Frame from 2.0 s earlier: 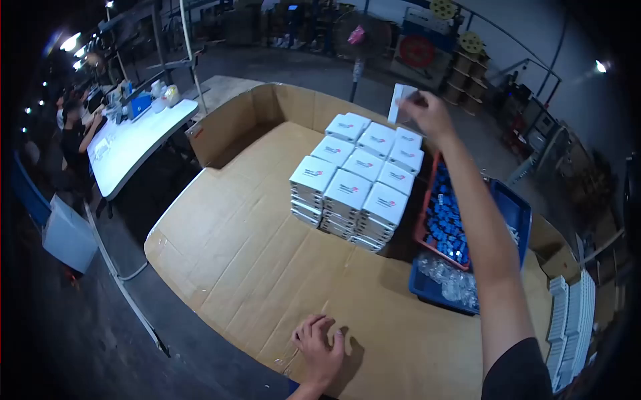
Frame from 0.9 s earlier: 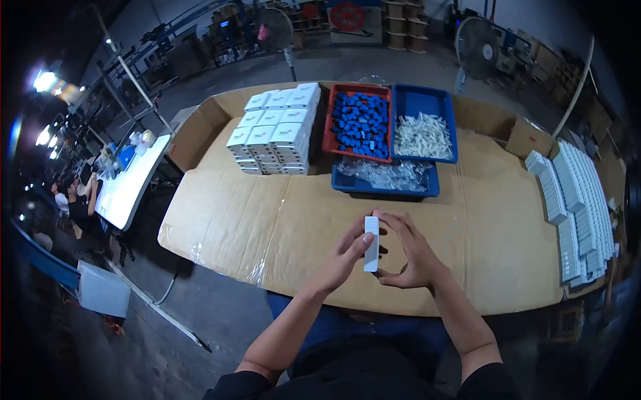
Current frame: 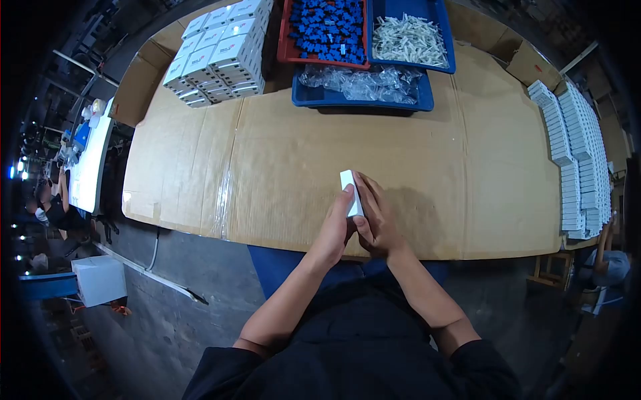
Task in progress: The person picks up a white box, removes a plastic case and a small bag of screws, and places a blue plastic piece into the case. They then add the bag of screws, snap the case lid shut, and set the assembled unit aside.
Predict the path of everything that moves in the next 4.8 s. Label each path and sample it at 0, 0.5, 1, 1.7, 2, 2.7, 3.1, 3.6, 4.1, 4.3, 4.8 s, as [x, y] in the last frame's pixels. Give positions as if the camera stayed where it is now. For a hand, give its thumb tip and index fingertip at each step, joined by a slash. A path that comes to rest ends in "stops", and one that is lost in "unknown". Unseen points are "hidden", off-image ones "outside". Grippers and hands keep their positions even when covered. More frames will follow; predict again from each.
white plastic case base: [350, 194] [342, 199] [337, 200] [338, 188] [335, 190] [334, 197] [353, 200] [343, 210] [338, 213] [337, 214] [329, 209]
white plastic case lid: [357, 193] [349, 196] [344, 198] [346, 189] [343, 190] [343, 196] [362, 198] [352, 202] [346, 207] [346, 208] [340, 209]
left hand: [346, 185]/[364, 194] [338, 192]/[356, 195] [332, 193]/[354, 196] [338, 192]/[330, 163] [336, 192]/[329, 166] [343, 205]/[326, 169] [369, 230]/[341, 168] [364, 238]/[337, 176] [337, 232]/[334, 189] [335, 235]/[329, 188] [334, 234]/[322, 183]
right hand: [353, 219]/[357, 175] [350, 219]/[347, 179] [349, 219]/[341, 180] [346, 217]/[348, 184] [346, 217]/[345, 186] [354, 216]/[345, 188] [367, 191]/[345, 186] [346, 207]/[345, 189] [349, 216]/[338, 196] [348, 216]/[337, 197] [346, 215]/[339, 190]

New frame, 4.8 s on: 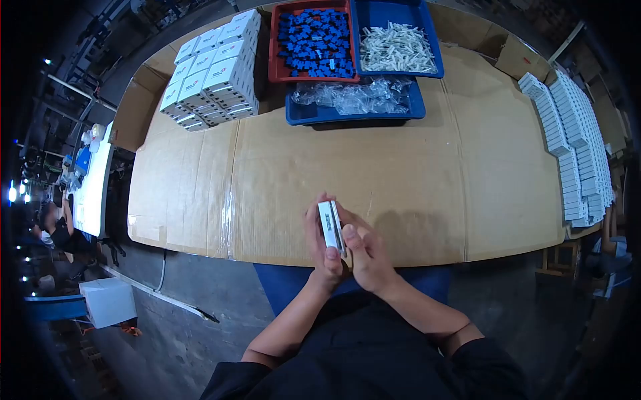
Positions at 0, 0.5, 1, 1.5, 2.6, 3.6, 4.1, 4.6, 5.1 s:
white plastic case base: [329, 225] [344, 216] [351, 216] [359, 207] [398, 251] [343, 230] [340, 232] [337, 227] [333, 221]
white plastic case lid: [339, 225] [361, 219] [362, 217] [366, 204] [411, 250] [350, 225] [348, 226] [345, 225] [351, 223]
left hand: [334, 249]/[320, 201] [339, 209]/[362, 201] [343, 212]/[370, 217] [380, 230]/[366, 202] [392, 276]/[398, 220] [355, 253]/[334, 200] [346, 249]/[332, 206] [352, 248]/[325, 196] [329, 215]/[356, 206]
right hand: [345, 230]/[337, 206] [357, 247]/[367, 202] [357, 244]/[358, 197] [402, 209]/[362, 185] [409, 204]/[379, 214] [349, 230]/[347, 207] [350, 229]/[341, 214] [354, 222]/[338, 211] [348, 251]/[352, 202]

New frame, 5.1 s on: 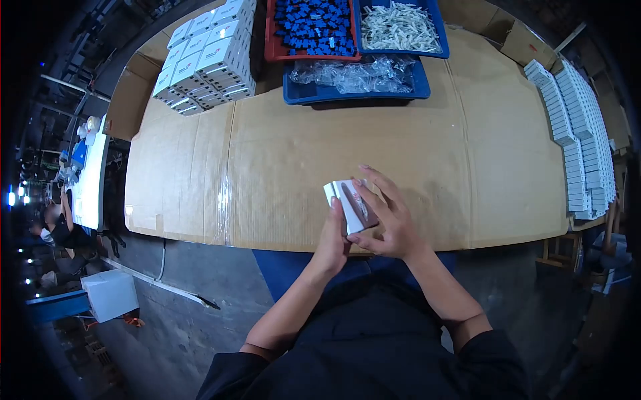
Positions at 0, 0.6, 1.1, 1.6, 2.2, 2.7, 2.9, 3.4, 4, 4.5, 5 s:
white plastic case base: [335, 204] [348, 192] [315, 193] [315, 194] [321, 192] [320, 195] [340, 204] [336, 192] [327, 206] [352, 206] [343, 210]
white plastic case lid: [354, 206] [357, 188] [329, 193] [327, 194] [332, 192] [327, 193] [350, 201] [345, 190] [338, 201] [362, 201] [352, 202]
left hand: [329, 198]/[358, 189] [358, 212]/[352, 188] [313, 194]/[332, 182] [316, 196]/[334, 193] [323, 192]/[340, 195] [340, 212]/[297, 167] [359, 234]/[319, 172] [332, 199]/[327, 166] [321, 223]/[324, 179] [368, 235]/[336, 171] [366, 230]/[334, 181]
right hand: [350, 237]/[355, 184] [381, 204]/[353, 171] [342, 219]/[338, 190] [341, 217]/[337, 196] [349, 212]/[343, 192] [358, 204]/[348, 180] [356, 195]/[339, 191] [346, 224]/[355, 184] [350, 230]/[347, 193] [359, 200]/[342, 191] [355, 207]/[343, 194]

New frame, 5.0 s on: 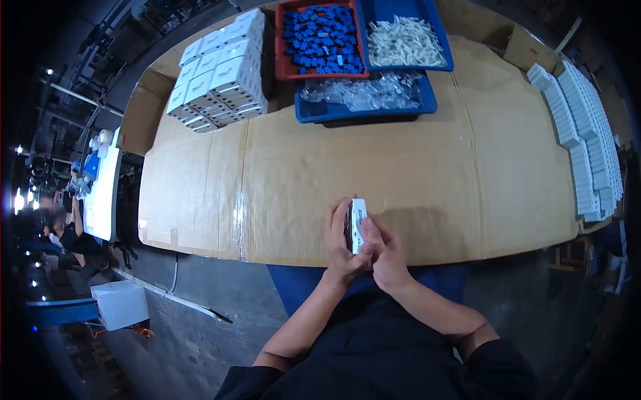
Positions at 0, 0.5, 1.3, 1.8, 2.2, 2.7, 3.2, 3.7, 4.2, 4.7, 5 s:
white plastic case base: [357, 226] [362, 230] [369, 233] [365, 232] [372, 216] [337, 215] [344, 216] [340, 215] [365, 230] [334, 232] [338, 221]
white plastic case lid: [365, 218] [371, 220] [379, 234] [375, 231] [383, 215] [352, 217] [358, 218] [353, 215] [374, 226] [344, 230] [348, 220]
left hand: [378, 244]/[347, 197] [373, 252]/[351, 202] [358, 216]/[389, 220] [352, 213]/[382, 216] [397, 235]/[377, 196] [339, 211]/[350, 200] [345, 212]/[365, 209] [343, 215]/[339, 189] [370, 258]/[335, 196] [316, 260]/[324, 197] [320, 244]/[330, 189]
right hand: [367, 222]/[356, 210] [378, 229]/[357, 230] [372, 264]/[374, 216] [372, 258]/[368, 212] [417, 220]/[385, 189] [370, 241]/[364, 216] [373, 236]/[368, 212] [373, 239]/[362, 213] [371, 240]/[371, 210] [348, 263]/[350, 227] [354, 250]/[355, 216]

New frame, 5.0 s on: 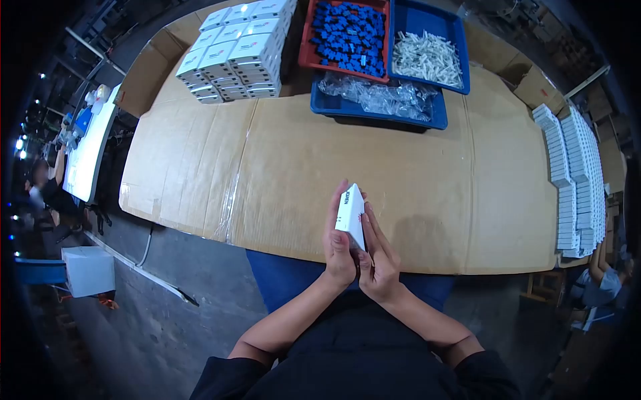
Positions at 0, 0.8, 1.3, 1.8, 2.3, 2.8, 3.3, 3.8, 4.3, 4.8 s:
white plastic case base: [349, 216] [366, 207] [364, 226] [360, 232] [351, 215] [351, 216] [349, 198] [328, 202] [351, 178] [353, 180]
white plastic case lid: [359, 216] [375, 206] [374, 217] [372, 228] [368, 219] [366, 226] [416, 181] [405, 214] [402, 183] [397, 181]
left hand: [334, 236]/[342, 183] [374, 226]/[348, 171] [380, 251]/[361, 194] [366, 253]/[356, 200] [344, 203]/[368, 201] [342, 209]/[374, 211] [341, 193]/[342, 173] [335, 234]/[335, 207] [375, 218]/[366, 183] [364, 217]/[359, 188]
right hand: [359, 247]/[364, 213] [385, 201]/[367, 195] [370, 222]/[362, 203] [372, 228]/[356, 215] [367, 246]/[380, 200] [358, 248]/[362, 203] [414, 183]/[420, 167] [394, 246]/[398, 230] [398, 189]/[400, 185] [400, 113]/[411, 120]

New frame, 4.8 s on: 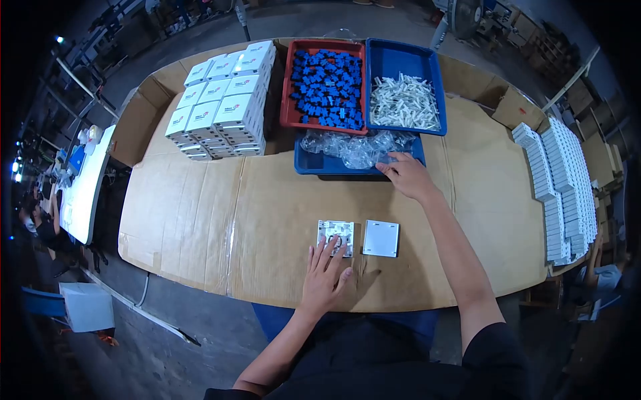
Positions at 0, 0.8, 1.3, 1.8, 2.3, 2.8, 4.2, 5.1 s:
small clear plastic bag: [385, 160] [401, 157] [366, 216] [351, 214] [366, 206] [359, 217] [343, 230] [350, 245]
left hand: [350, 270]/[344, 244] [338, 258]/[337, 243] [351, 212]/[354, 213] [332, 215]/[338, 218] [317, 215]/[326, 221] [344, 226]/[348, 228] [345, 246]/[343, 244] [359, 263]/[352, 233]
right hand: [379, 167]/[390, 170] [404, 158]/[405, 152] [386, 209]/[383, 206] [375, 205]/[368, 217] [377, 202]/[368, 211] [373, 209]/[365, 216] [357, 235]/[355, 227] [364, 246]/[356, 239]

